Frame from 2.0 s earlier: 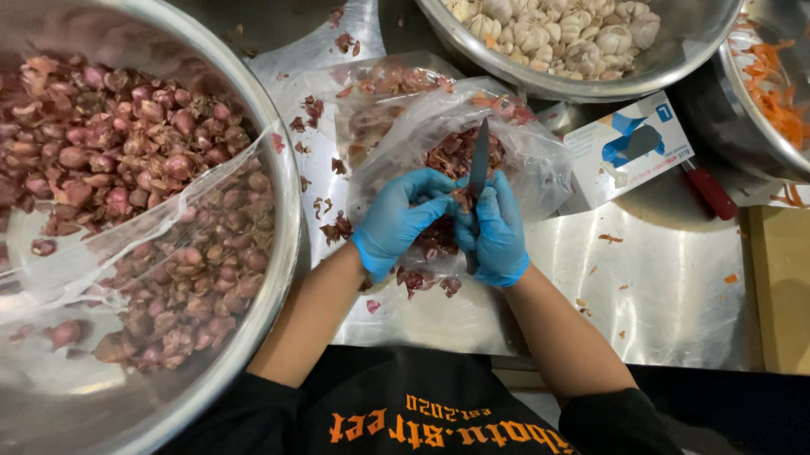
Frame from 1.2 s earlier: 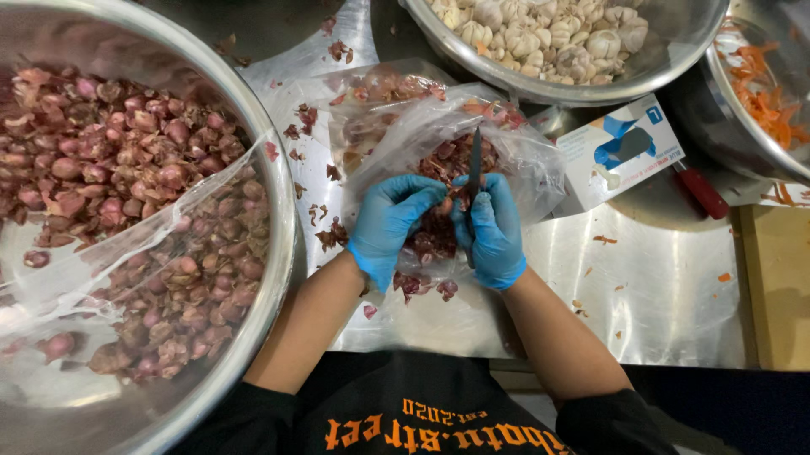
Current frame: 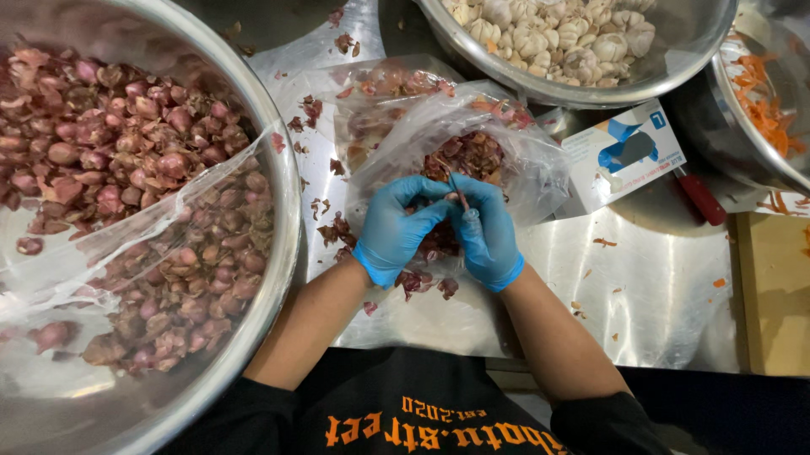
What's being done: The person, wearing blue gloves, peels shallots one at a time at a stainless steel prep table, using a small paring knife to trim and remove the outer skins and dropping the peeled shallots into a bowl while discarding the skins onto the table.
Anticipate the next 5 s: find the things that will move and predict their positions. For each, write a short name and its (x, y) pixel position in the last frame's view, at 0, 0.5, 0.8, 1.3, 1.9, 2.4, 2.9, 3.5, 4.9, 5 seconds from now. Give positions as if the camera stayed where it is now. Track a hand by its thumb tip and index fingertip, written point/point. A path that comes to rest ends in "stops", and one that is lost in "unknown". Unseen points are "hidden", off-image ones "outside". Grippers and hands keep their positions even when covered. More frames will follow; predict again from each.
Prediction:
small paring knife: (462, 202) (486, 201) (493, 194) (509, 197) (479, 195) (491, 198) (483, 200) (505, 209) (540, 223) (549, 238)
small pink shallot: (452, 197) (473, 207) (479, 197) (477, 185) (465, 185) (476, 187) (474, 187) (480, 187) hidden hidden
left hand: (451, 207)/(453, 196) (472, 211)/(467, 198) (462, 202)/(470, 185) (471, 191)/(478, 178) (464, 192)/(468, 179) (471, 193)/(477, 181) (468, 186)/(475, 172) (472, 192)/(477, 175) unknown
right hand: (467, 215)/(460, 184) (494, 203)/(485, 205) (502, 197)/(496, 198) (524, 189)/(499, 180) (487, 208)/(479, 170) (498, 210)/(487, 174) (492, 215)/(476, 183) (527, 205)/(486, 178) (554, 218)/(530, 176) (562, 231)/(536, 185)

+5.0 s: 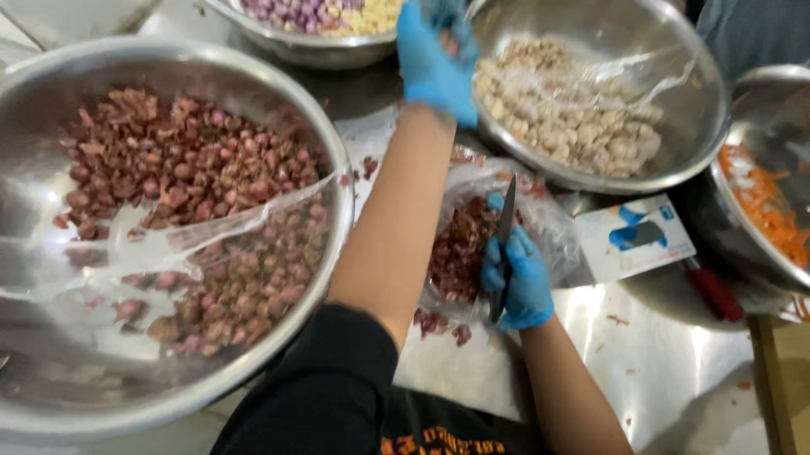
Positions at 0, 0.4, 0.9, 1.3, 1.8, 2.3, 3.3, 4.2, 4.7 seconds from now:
small paring knife: (504, 243) (506, 246) (488, 255) (482, 266) (487, 249) (470, 250) (485, 246) (503, 244) (461, 245)
small reddish-purple shallot: hidden hidden hidden (470, 255) (470, 246) (462, 241) (471, 246) (474, 242) (463, 240)
left hand: outside (463, 216)/(472, 206) (454, 234)/(461, 230) (472, 258)/(478, 249) (454, 246)/(469, 240) (456, 240)/(462, 240) (469, 247)/(468, 241) (467, 245)/(475, 243) (459, 238)/(466, 244)
right hand: (511, 235)/(499, 205) (512, 244)/(499, 220) (473, 257)/(480, 228) (473, 262)/(479, 251) (474, 257)/(469, 241) (476, 259)/(474, 234) (488, 258)/(483, 256) (511, 249)/(506, 228) (470, 256)/(472, 233)

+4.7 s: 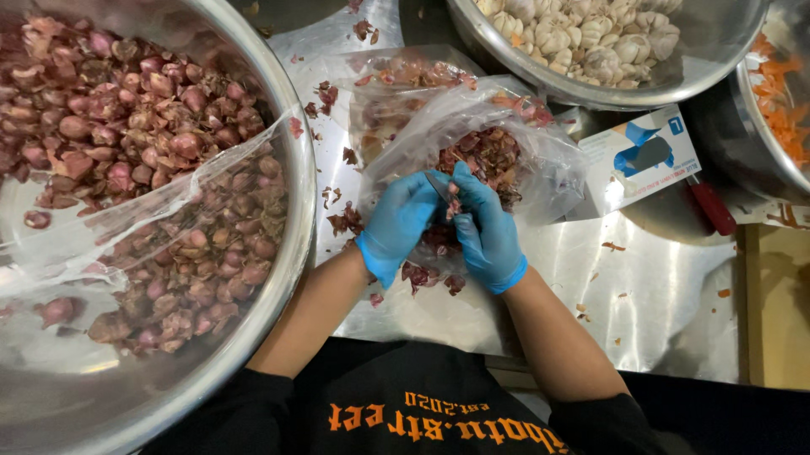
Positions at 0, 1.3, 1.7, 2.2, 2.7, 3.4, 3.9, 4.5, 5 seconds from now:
small paring knife: (448, 198) (478, 191) (487, 196) (485, 206) (465, 192) (449, 189) (447, 192) (463, 207) (480, 197)
small reddish-purple shallot: (451, 191) (474, 192) (473, 191) (467, 182) (458, 180) (446, 181) (447, 193) (448, 199) (462, 178)
left hand: (445, 188)/(454, 196) (461, 202)/(469, 185) (469, 197)/(473, 186) (463, 193)/(476, 191) (451, 184)/(472, 164) (453, 192)/(459, 181) (448, 198)/(459, 171) (454, 207)/(463, 196) (462, 184)/(464, 173)
right hand: (461, 213)/(462, 179) (480, 204)/(477, 193) (495, 193)/(480, 182) (490, 217)/(488, 166) (475, 210)/(464, 170) (459, 207)/(455, 167) (457, 208)/(455, 172) (475, 214)/(449, 196) (494, 198)/(469, 178)

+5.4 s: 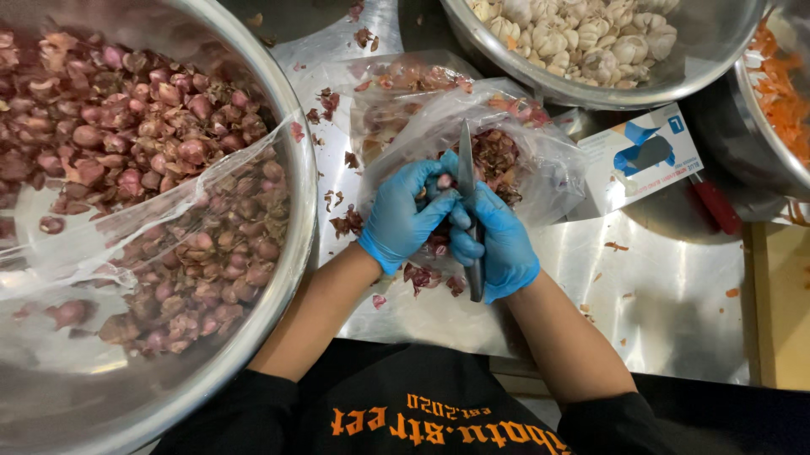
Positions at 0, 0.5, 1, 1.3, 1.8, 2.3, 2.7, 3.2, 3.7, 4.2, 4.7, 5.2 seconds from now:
small paring knife: (470, 202) (468, 197) (470, 200) (442, 189) (434, 184) (444, 183) (449, 187) (454, 189) (456, 193) (482, 186) (460, 177) (459, 184)
small reddish-purple shallot: (444, 182) (435, 168) (440, 177) (436, 179) (429, 181) (431, 169) (431, 169) (433, 161) (436, 164) (451, 167) (454, 169) (444, 169)
left hand: (449, 190)/(448, 172) (437, 178)/(442, 155) (438, 188)/(441, 174) (435, 190)/(436, 179) (429, 187)/(427, 175) (431, 179)/(427, 168) (433, 176)/(428, 171) (429, 166)/(436, 159) (429, 168)/(442, 164) (450, 171)/(454, 168) (453, 177)/(451, 166) (445, 174)/(452, 172)
right hand: (479, 193)/(456, 166) (456, 202)/(477, 142) (467, 200)/(454, 157) (451, 204)/(443, 157) (440, 199)/(434, 157) (451, 201)/(447, 153) (449, 193)/(440, 153) (464, 187)/(444, 164) (463, 190)/(441, 167) (491, 186)/(471, 153) (469, 192)/(460, 148) (467, 198)/(448, 153)

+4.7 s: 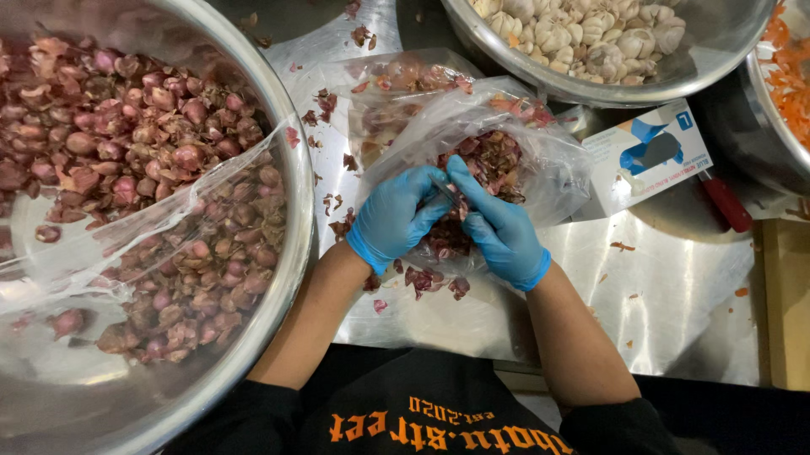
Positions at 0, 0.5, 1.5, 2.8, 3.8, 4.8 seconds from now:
small paring knife: (456, 198) (455, 205) (463, 207) (470, 211) (556, 251) (471, 247)
small reddish-purple shallot: (451, 190) (439, 190) (448, 208) (441, 193) hidden hidden
left hand: (449, 198)/(448, 186) (440, 195)/(448, 192) (452, 219)/(447, 207) (441, 201)/(450, 190) unknown
right hand: (465, 214)/(456, 169) (463, 221)/(444, 172) (465, 212)/(466, 154) (481, 211)/(451, 187) (571, 239)/(543, 238) (486, 258)/(481, 219)

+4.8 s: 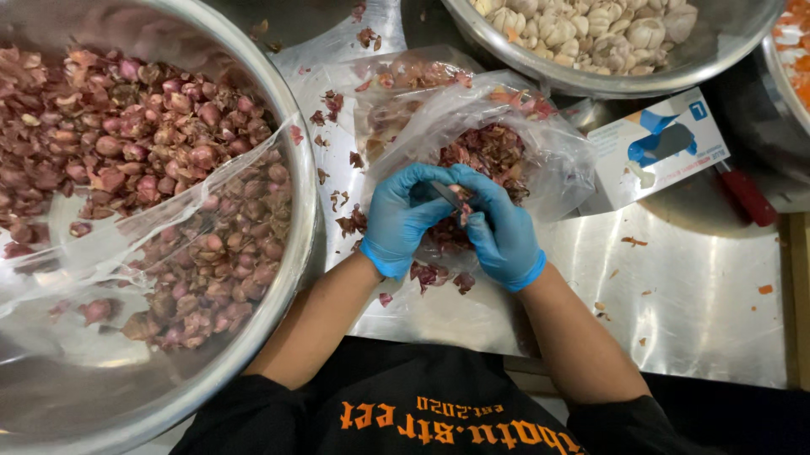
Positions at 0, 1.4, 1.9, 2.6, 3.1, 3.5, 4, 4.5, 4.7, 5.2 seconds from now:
small paring knife: (456, 202) (481, 188) (475, 179) (444, 179) (451, 173) (444, 177) (445, 180) (444, 181) (439, 180) (453, 187)
small pale shallot: (458, 193) (460, 179) (434, 160) (431, 165) (426, 159) (424, 157) (421, 161) (417, 154) (421, 161) (423, 157)
left hand: (451, 203)/(450, 184) (454, 194)/(459, 170) (427, 164)/(436, 154) (428, 182)/(425, 163) (424, 173)/(428, 152) (422, 175)/(424, 154) (425, 175)/(423, 156) (418, 169)/(417, 149) (420, 175)/(420, 154) (421, 170)/(425, 144)
right hand: (470, 211)/(466, 175) (493, 178)/(462, 182) (483, 173)/(468, 163) (455, 201)/(447, 160) (451, 182)/(444, 144) (450, 194)/(441, 147) (449, 190)/(440, 154) (446, 194)/(442, 150) (444, 197)/(439, 159) (457, 187)/(442, 159)

